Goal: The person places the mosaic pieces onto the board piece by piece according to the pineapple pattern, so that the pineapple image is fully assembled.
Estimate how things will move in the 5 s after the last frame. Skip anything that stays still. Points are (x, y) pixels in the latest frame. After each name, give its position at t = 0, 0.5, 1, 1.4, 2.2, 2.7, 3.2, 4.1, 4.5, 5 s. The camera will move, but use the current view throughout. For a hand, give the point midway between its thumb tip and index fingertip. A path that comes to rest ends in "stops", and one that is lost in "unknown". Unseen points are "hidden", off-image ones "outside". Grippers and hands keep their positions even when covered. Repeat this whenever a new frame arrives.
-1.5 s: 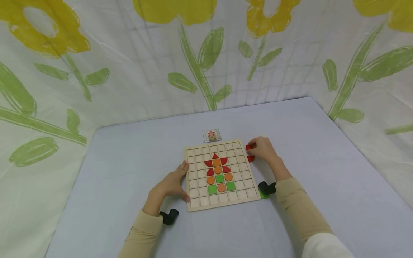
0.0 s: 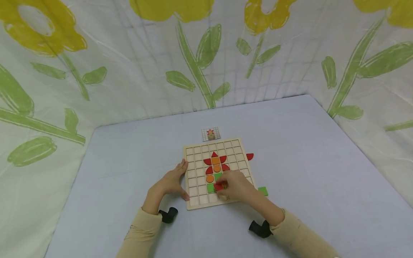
red quarter-circle mosaic piece: (218, 187) (213, 196) stops
green square mosaic piece: (263, 191) (263, 191) (263, 191) (263, 191) (263, 191) (263, 191) (264, 191) (242, 190) (232, 194) (224, 195)
right hand: (214, 190) (209, 200) (210, 199) (212, 195) (257, 182) (259, 193) (261, 194) (239, 191) (228, 197) (220, 198)

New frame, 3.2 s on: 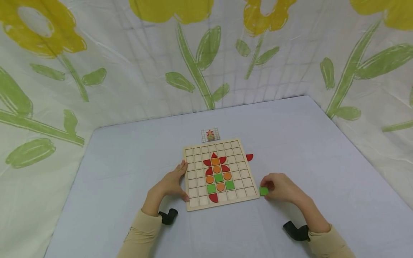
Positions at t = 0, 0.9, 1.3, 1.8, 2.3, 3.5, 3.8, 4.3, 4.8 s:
green square mosaic piece: (264, 191) (242, 190) (232, 194) (224, 196) stops
right hand: (261, 195) (239, 192) (228, 197) (220, 198) (219, 199) (250, 157) (248, 158) (246, 160) (246, 165)

